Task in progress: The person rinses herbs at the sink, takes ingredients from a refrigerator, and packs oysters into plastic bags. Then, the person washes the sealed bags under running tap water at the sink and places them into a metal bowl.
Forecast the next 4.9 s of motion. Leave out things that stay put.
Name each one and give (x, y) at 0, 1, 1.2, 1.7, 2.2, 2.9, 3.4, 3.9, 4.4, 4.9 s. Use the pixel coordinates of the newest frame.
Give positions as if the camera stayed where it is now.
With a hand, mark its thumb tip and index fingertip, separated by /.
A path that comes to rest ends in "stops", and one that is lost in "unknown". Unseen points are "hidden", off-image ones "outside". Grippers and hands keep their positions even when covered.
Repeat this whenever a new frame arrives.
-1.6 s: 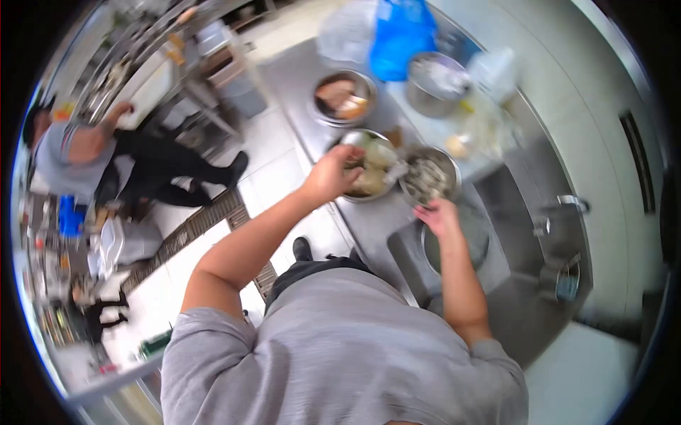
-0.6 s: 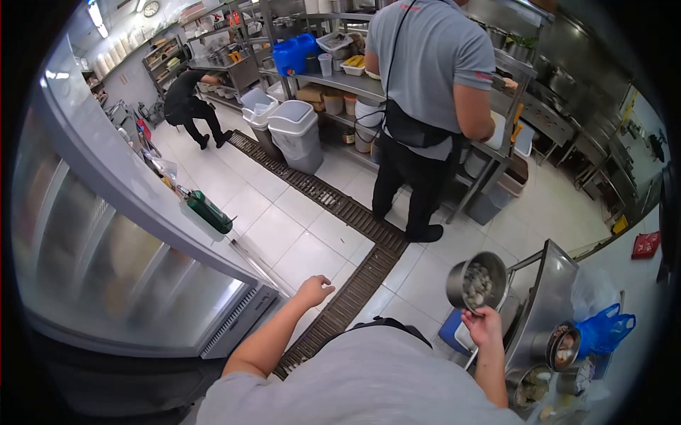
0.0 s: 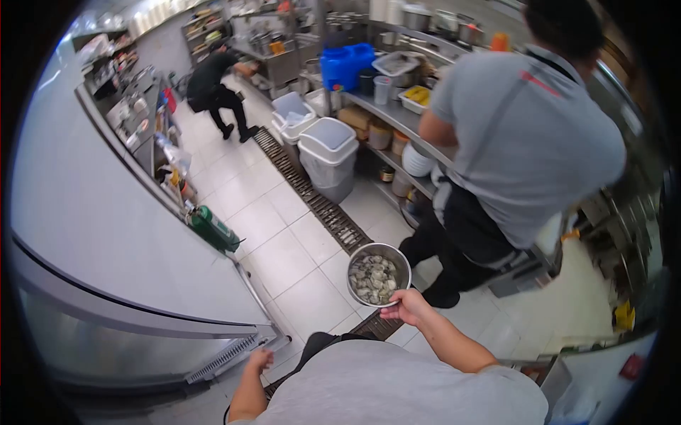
round steel oyster pot: (379, 275) (247, 118) (216, 112) (176, 109) (142, 136) (129, 148) stops
clear plastic bag: hidden hidden hidden hidden hidden (128, 157) (133, 169) (133, 163) (138, 173) (125, 174)
left hand: (273, 352)/(272, 353) (215, 191)/(214, 198) (193, 181)/(194, 187) (135, 131)/(133, 134) (85, 185)/(85, 188) (128, 133)/(129, 134) (124, 150)/(129, 152) (123, 154)/(120, 151) (128, 164)/(127, 163) (117, 164)/(116, 166)
right hand: (391, 298)/(383, 297) (262, 128)/(259, 132) (230, 117)/(228, 121) (189, 109)/(188, 114) (151, 134)/(151, 138) (122, 141)/(122, 144) (129, 148)/(128, 152) (127, 147)/(126, 148) (135, 156)/(135, 160) (130, 150)/(129, 156)

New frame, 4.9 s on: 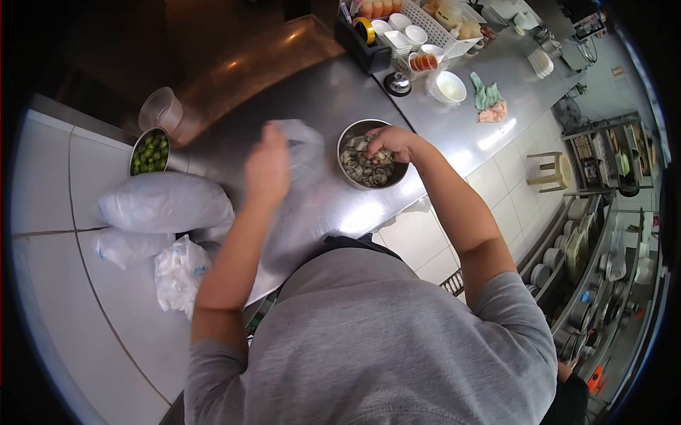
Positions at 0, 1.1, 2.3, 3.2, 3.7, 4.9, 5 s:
clear plastic bag: (299, 152) (350, 120) (332, 131) (320, 197) stops
left hand: (286, 151)/(281, 142) (341, 135)/(340, 94) (327, 159)/(325, 115) (104, 224)/(98, 207) (83, 241)/(85, 245) (330, 188)/(351, 188) (333, 181)/(347, 183)
right hand: (368, 156)/(360, 142) (375, 113)/(364, 112) (334, 144)/(329, 134) (378, 165)/(358, 155) (369, 154)/(357, 140) (376, 117)/(349, 127) (361, 140)/(348, 139)

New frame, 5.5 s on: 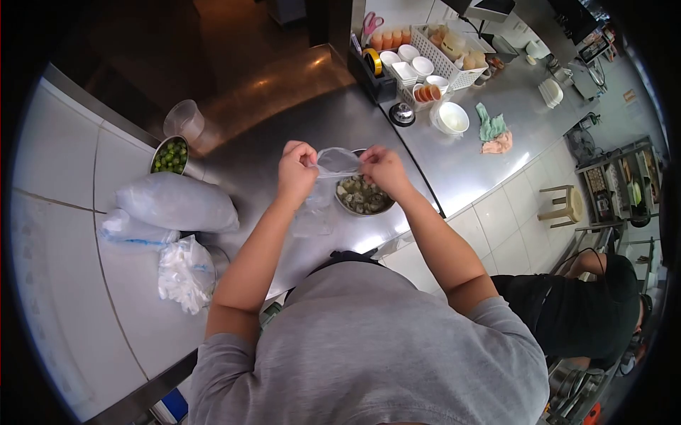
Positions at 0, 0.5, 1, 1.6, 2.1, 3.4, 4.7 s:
clear plastic bag: (334, 170) (305, 150) (302, 177) (326, 142) (342, 155) (345, 159) (330, 153)
left hand: (310, 167)/(316, 164) (288, 153)/(293, 139) (336, 177)/(350, 153) (320, 156)/(320, 118) (334, 172)/(330, 144) (340, 172)/(348, 133) (321, 167)/(329, 127)
right hand: (360, 165)/(363, 161) (351, 193)/(344, 188) (368, 181)/(359, 168) (348, 130)/(342, 131) (350, 194)/(361, 179) (349, 140)/(340, 142) (338, 144)/(341, 143)

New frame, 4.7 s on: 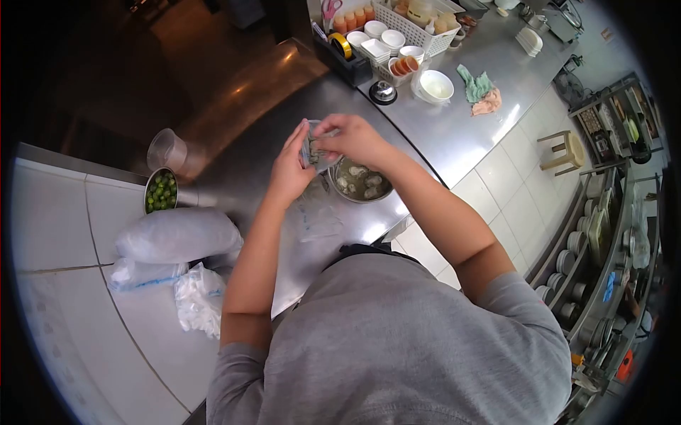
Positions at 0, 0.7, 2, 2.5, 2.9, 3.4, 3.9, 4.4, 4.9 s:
clear plastic bag: (318, 212) (318, 212) (318, 212) (318, 212) (318, 212) (314, 199) (294, 204) (261, 182) (56, 249)
clear plastic bag: (317, 149) (319, 143) (325, 141) (311, 143) (315, 144) (315, 144) (308, 153) (282, 136) (76, 167)
left hand: (309, 168)/(307, 125) (296, 231)/(302, 212) (305, 154)/(307, 136) (294, 155)/(290, 123) (284, 178)/(285, 152) (307, 211)/(303, 177) (300, 213)/(284, 173) (259, 131)/(257, 140) unknown
right hand: (320, 142)/(323, 139) (360, 184)/(359, 180) (357, 165)/(355, 159) (343, 138)/(334, 132) (347, 189)/(342, 189) (332, 198)/(327, 194) (319, 153)/(315, 138) (365, 180)/(361, 164) (382, 206)/(377, 206)

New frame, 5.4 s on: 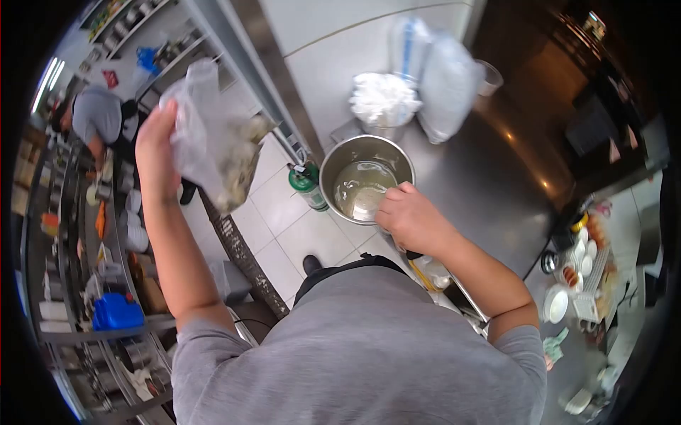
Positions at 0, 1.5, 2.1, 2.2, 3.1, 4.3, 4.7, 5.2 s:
round steel oyster pot: (367, 180) (176, 67) (174, 37) (173, 32) (200, 24) (189, 8) stops
clear plastic bag: (213, 149) (147, 111) (149, 68) (148, 67) (168, 28) (185, 23) (183, 25) (176, 40)
clear plastic bag: (236, 133) (150, 108) (153, 66) (151, 66) (170, 24) (196, 22) stops
left hand: (171, 103)/(185, 100) (145, 106)/(145, 111) (143, 69)/(145, 70) (143, 67)/(144, 69) (162, 28)/(163, 28) (184, 20)/(184, 21) (179, 24)/(179, 24) (171, 39)/(171, 40)
right hand: (391, 226)/(388, 226) (184, 76)/(185, 74) (182, 43)/(183, 42) (182, 38)/(183, 37) (206, 28)/(207, 29) (195, 19)/(195, 19) stops

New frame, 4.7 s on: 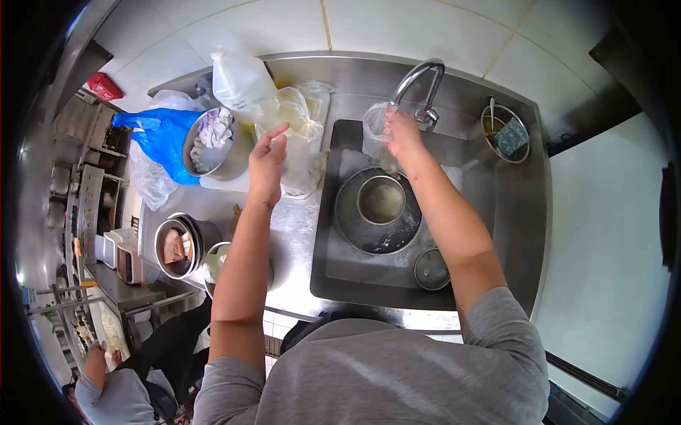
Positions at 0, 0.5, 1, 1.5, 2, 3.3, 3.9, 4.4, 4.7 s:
clear plastic bag: (301, 168) (255, 178) (243, 210) stops
clear plastic bag: (379, 136) (377, 138) (378, 161) (329, 221) (311, 213) (278, 245) (286, 230) (292, 226) (294, 225)
left hand: (284, 138)/(289, 129) (235, 161)/(237, 154) (218, 195)/(218, 186) (311, 196)/(310, 194) (278, 194)/(278, 194) (290, 224)/(289, 215) (318, 219)/(315, 208) (334, 215)/(331, 212) (334, 221)/(331, 210)
right hand: (384, 110)/(387, 111) (386, 107)/(386, 108) (388, 121)/(388, 130) (332, 176)/(335, 185) (342, 195)/(341, 189) (260, 227)/(259, 214) (318, 205)/(321, 193) (319, 213)/(333, 194) (335, 202)/(341, 191)

